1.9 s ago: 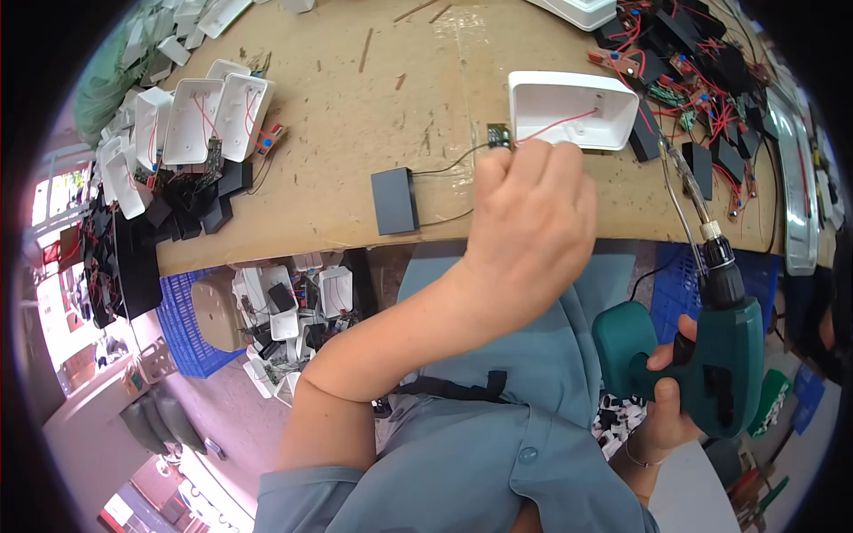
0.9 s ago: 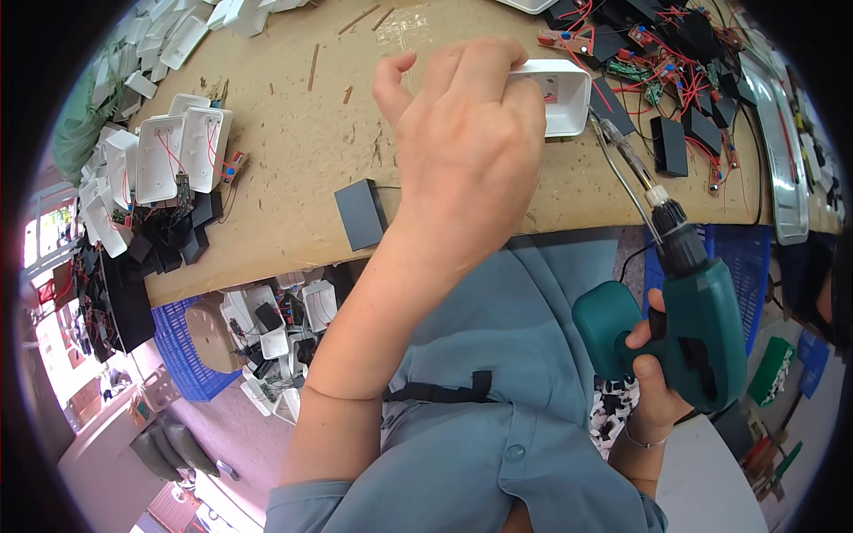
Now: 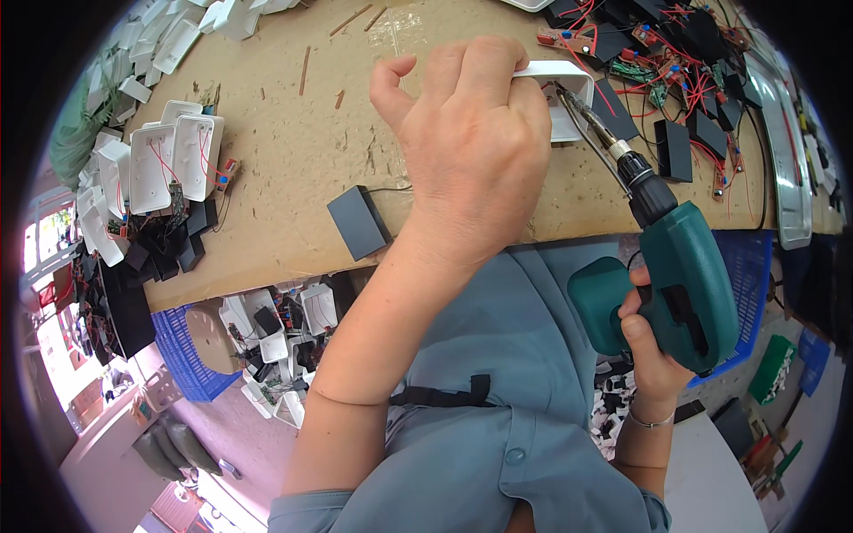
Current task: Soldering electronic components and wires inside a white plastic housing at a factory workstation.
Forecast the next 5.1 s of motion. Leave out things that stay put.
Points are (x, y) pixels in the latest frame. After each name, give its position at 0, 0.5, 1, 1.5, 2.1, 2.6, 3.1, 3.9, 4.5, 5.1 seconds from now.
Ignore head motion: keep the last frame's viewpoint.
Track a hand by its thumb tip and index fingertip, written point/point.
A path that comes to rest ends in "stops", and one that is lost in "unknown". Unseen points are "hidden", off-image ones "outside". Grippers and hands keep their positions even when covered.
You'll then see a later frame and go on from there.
green soldering gun: (680, 282) (681, 277) (683, 279) (683, 285) (680, 297) (711, 333) (719, 330) (718, 317) (727, 316) (728, 329)
white plastic housing: (552, 99) (552, 99) (556, 98) (555, 98) (553, 98) (535, 82) (93, 181) (101, 173) (95, 192) (95, 192)
black box with wired circuit board: (359, 223) (359, 221) (360, 219) (359, 221) (359, 223) (354, 208) (216, 183) hidden hidden hidden
white plastic housing: hidden hidden hidden hidden hidden hidden (244, 4) (244, 4) outside (468, 100)
left hand: (513, 93)/(515, 107) (504, 92)/(506, 107) (517, 92)/(519, 105) (515, 89)/(520, 99) (517, 95)/(515, 102) (522, 100)/(509, 81) (91, 194)/(104, 171) (127, 149)/(78, 184) (273, 22)/(278, 12) (526, 169)/(522, 156)
right hand: (624, 321)/(655, 261) (624, 319)/(648, 272) (622, 322)/(658, 258) (625, 321)/(643, 296) (622, 331)/(661, 266) (654, 361)/(701, 292) (676, 349)/(713, 294) (675, 341)/(709, 279) (679, 337)/(718, 274) (678, 356)/(722, 290)

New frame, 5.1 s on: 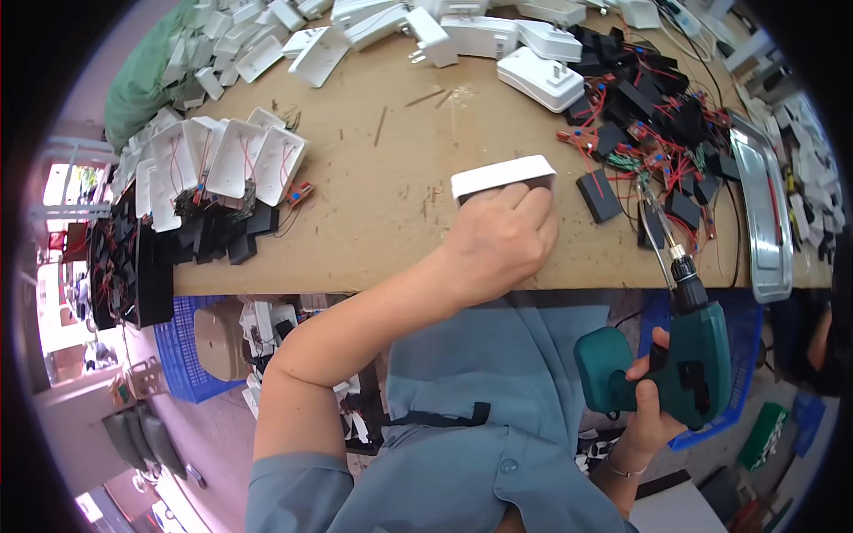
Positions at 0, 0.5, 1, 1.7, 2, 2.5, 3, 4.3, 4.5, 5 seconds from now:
green soldering gun: (690, 360) (697, 364) (705, 360) (677, 221) (593, 172) (628, 244) (640, 253) (657, 386) (650, 382) (640, 377)
white plastic housing: (504, 179) (498, 176) (491, 173) (491, 173) (491, 173) (526, 206) (521, 209) (537, 203) (536, 203) (539, 211)
black box with wired circuit board: hidden hidden (609, 139) (433, 183) (353, 214) (382, 220) (390, 228) stops
left hand: (538, 235)/(537, 225) (560, 125)/(579, 106) (624, 106)/(620, 106) (393, 150)/(399, 138) (468, 214)/(473, 207) (515, 250)/(518, 242) (523, 267)/(531, 257) (524, 229)/(522, 221) (519, 230)/(507, 231) (509, 222)/(503, 219)
right hand: (647, 381)/(686, 331) (655, 381)/(693, 334) (664, 376)/(698, 332) (684, 272)/(646, 193) (600, 186)/(570, 142) (631, 279)/(611, 210) (643, 289)/(616, 219) (616, 420)/(641, 362) (603, 416)/(628, 360) (593, 411)/(619, 358)

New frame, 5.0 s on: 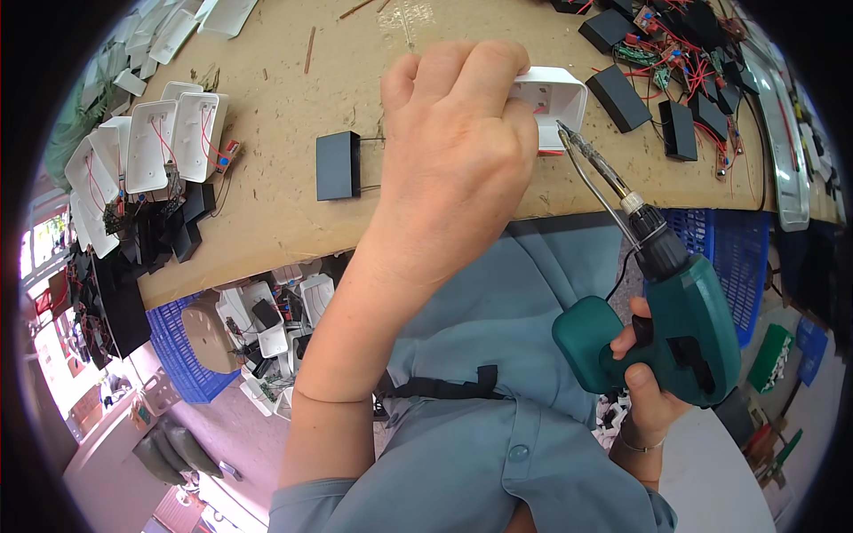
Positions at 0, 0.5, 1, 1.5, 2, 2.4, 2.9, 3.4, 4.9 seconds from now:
green soldering gun: (685, 324) (691, 349) (678, 323) (676, 302) (672, 291) (676, 293) (670, 294) (672, 299) (693, 236)
left hand: (499, 129)/(491, 126) (508, 128)/(498, 131) (512, 131)/(497, 129) (508, 132)/(493, 139) (510, 133)/(498, 139) (510, 134)/(497, 134) (506, 134)/(496, 128) (507, 133)/(497, 126) (518, 163)/(514, 146)
right hand: (635, 372)/(655, 297) (638, 387)/(664, 315) (628, 360)/(657, 290) (615, 348)/(650, 281) (615, 333)/(653, 268) (613, 340)/(647, 285) (607, 339)/(648, 277) (605, 344)/(650, 276) (698, 305)/(660, 192)

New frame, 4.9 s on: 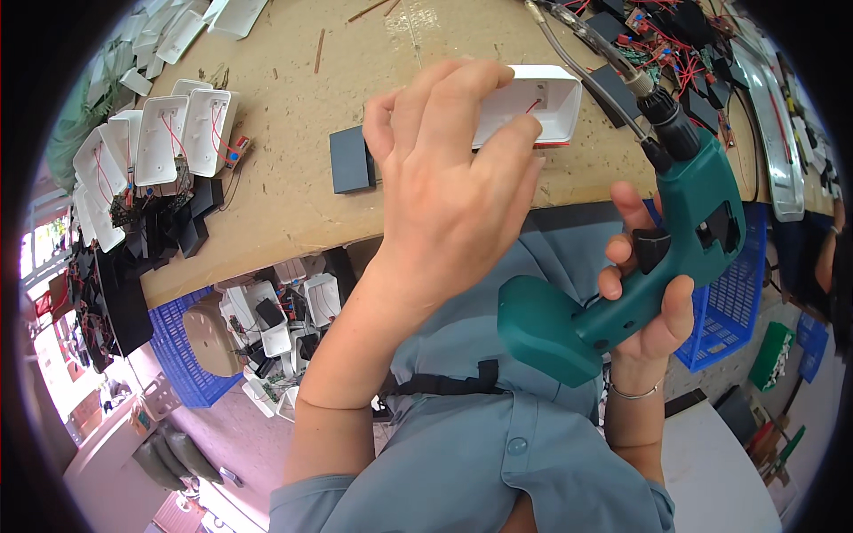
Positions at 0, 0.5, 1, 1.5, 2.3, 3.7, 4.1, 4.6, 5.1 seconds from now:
green soldering gun: (686, 220) (692, 210) (717, 277) (672, 319) (661, 284) (658, 285) (658, 289) (676, 326) (683, 329)
white plastic housing: (522, 105) (506, 101) (524, 102) (534, 102) (537, 101) hidden (537, 99) stops
left hand: (517, 157)/(512, 140) (525, 173)/(541, 156) (518, 128)/(518, 117) (517, 110)/(510, 118) (521, 109)/(510, 113) unknown
right hand: (694, 285)/(653, 182) (694, 272)/(657, 172) (679, 340)/(683, 242) (621, 354)/(641, 286) (605, 321)/(631, 260) (595, 318)/(610, 298) (590, 327)/(618, 273) (606, 355)/(644, 288) (622, 357)/(663, 289)

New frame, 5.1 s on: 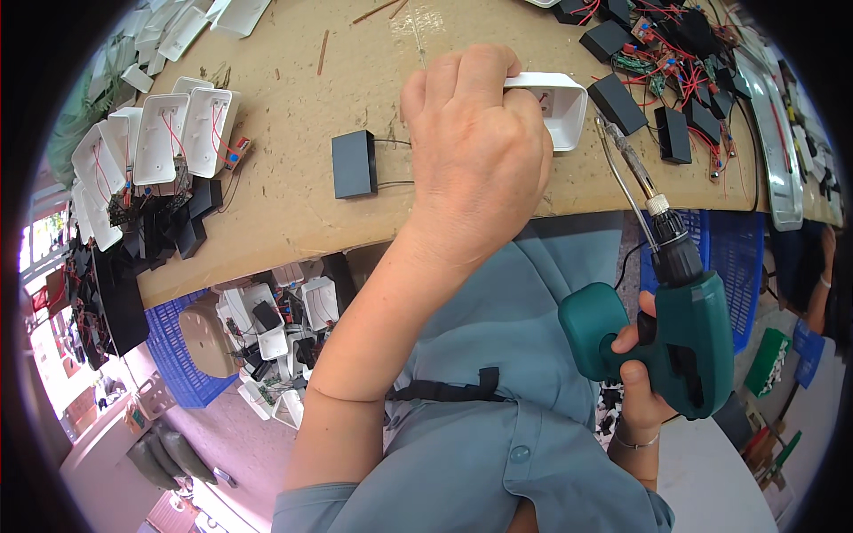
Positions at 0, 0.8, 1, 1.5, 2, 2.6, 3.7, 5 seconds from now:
green soldering gun: (682, 338) (712, 309) (712, 306) (707, 292) (730, 289) (737, 301) (736, 293) (733, 213)
white plastic housing: (544, 111) (71, 161) hidden hidden hidden hidden hidden hidden
black box with wired circuit board: (355, 164) (217, 211) (126, 256) hidden hidden hidden hidden hidden
white plastic housing: (241, 15) (241, 15) (241, 15) (241, 15) (248, 3) (525, 120) (513, 114) (513, 114)
black box with wired circuit board: hidden hidden hidden hidden hidden hidden (567, 6) (351, 164)
left hand: (523, 120)/(515, 118) (73, 199)/(77, 163) unknown
right hand: (622, 366)/(663, 298) (667, 338)/(700, 267) (664, 336)/(697, 261) (669, 324)/(700, 254) (693, 321)/(720, 254) (704, 327)/(731, 268) (708, 319)/(728, 264) (721, 266)/(703, 173)

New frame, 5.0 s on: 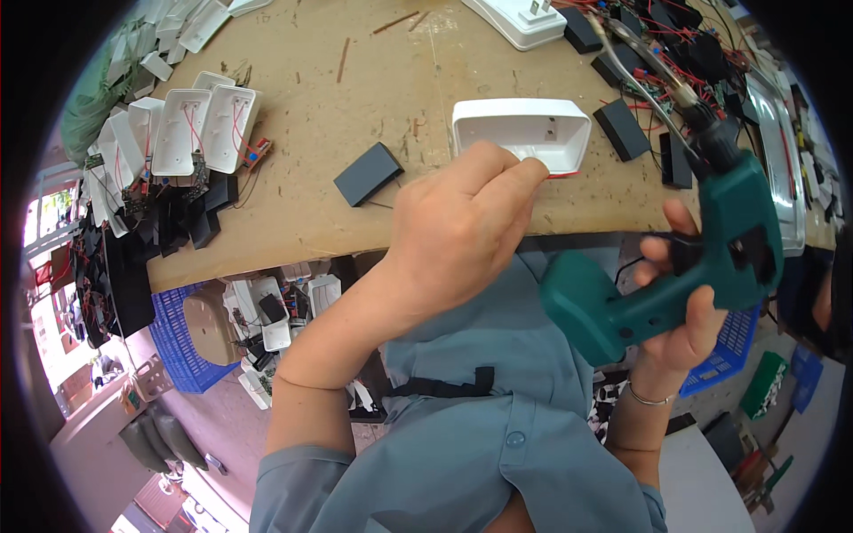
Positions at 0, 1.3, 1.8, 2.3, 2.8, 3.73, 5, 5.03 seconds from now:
green soldering gun: (726, 240) (670, 349) (653, 339) (650, 321) (652, 319) (654, 328) (690, 359) (690, 359)
white plastic housing: (521, 135) (542, 135) (547, 137) (548, 136) (549, 136) (549, 137) (522, 131) (522, 131)
left hand: (521, 194)/(538, 176) (510, 159)/(504, 162) (503, 154)/(496, 150) (504, 158)/(495, 150) unknown
right hand: (709, 291)/(701, 200) (617, 386)/(650, 315) (595, 370)/(633, 309) (590, 352)/(624, 304) (588, 357)/(615, 317) (589, 363)/(638, 302) (632, 389)/(669, 317) (632, 388)/(668, 317)

